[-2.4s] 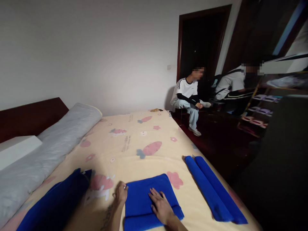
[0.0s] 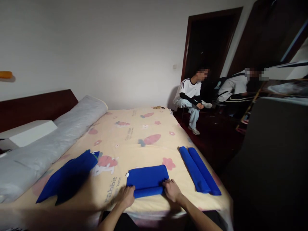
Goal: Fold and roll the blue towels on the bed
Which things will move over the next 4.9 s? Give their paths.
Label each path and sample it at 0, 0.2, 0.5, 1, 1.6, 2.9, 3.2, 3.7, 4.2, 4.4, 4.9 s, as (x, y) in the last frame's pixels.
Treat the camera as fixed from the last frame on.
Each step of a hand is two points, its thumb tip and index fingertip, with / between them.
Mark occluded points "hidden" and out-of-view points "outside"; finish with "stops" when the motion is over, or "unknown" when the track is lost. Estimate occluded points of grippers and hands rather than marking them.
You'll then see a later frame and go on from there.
left hand: (130, 195)/(135, 188) (136, 192)/(140, 183) (139, 185)/(142, 185) (143, 183)/(145, 181) (146, 181)/(147, 174) (134, 186)/(136, 180) (139, 196)/(144, 186) (133, 192)/(137, 183) (139, 184)/(141, 177) (145, 183)/(146, 176) (142, 182)/(144, 173)
right hand: (165, 189)/(162, 187) (155, 192)/(154, 186) (157, 187)/(153, 182) (153, 184)/(150, 182) (152, 181)/(150, 175) (163, 184)/(159, 175) (163, 194)/(155, 183) (165, 188)/(160, 183) (158, 183)/(154, 173) (150, 183)/(147, 176) (150, 179)/(147, 173)

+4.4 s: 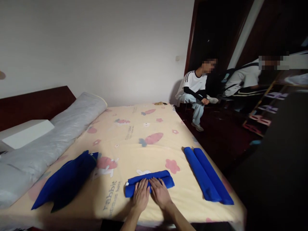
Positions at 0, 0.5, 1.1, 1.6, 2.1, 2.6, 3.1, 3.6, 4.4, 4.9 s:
left hand: (147, 188)/(148, 180) (143, 186)/(146, 177) (137, 187)/(139, 178) (138, 195)/(146, 183) (133, 187)/(139, 181) (140, 186)/(143, 177) (134, 189)/(135, 177) (128, 191)/(132, 178) (131, 188)/(136, 176) (130, 193)/(133, 183)
right hand: (153, 188)/(149, 180) (152, 184)/(149, 177) (164, 179)/(162, 171) (162, 190)/(154, 181) (158, 187)/(154, 183) (151, 188)/(146, 174) (159, 182)/(156, 170) (166, 181)/(161, 169) (163, 179)/(159, 169) (168, 181)/(163, 173)

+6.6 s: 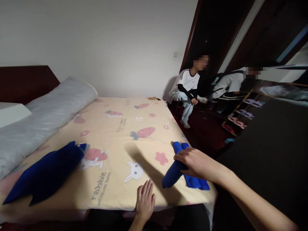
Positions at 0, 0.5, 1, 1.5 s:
blue towel with white tag: (174, 172) (186, 151) (190, 160) (192, 162)
right hand: (181, 171)/(177, 165) (197, 142)/(192, 138) (204, 177)/(194, 172) (207, 188)/(197, 178)

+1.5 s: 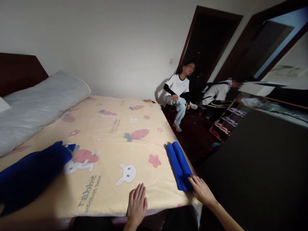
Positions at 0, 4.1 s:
left hand: (144, 198)/(146, 186) (134, 197)/(138, 192)

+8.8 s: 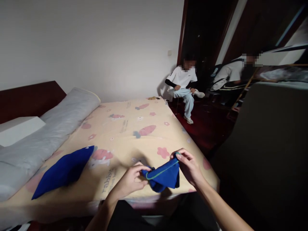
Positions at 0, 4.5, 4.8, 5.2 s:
blue towel with green trim: (163, 176) (142, 164) (142, 165) (142, 168)
right hand: (177, 154)/(176, 158) (192, 181)/(189, 180) (193, 185)/(191, 184) unknown

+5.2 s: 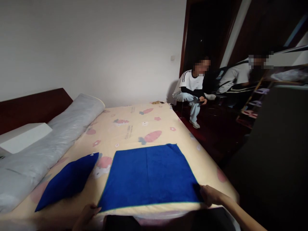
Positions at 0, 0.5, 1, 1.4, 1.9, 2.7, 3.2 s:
left hand: (101, 206)/(94, 213) (128, 172)/(130, 164) (150, 183)/(151, 173) (150, 183)/(151, 173) (110, 191)/(107, 184) (130, 176)/(129, 169) (142, 164)/(145, 156)

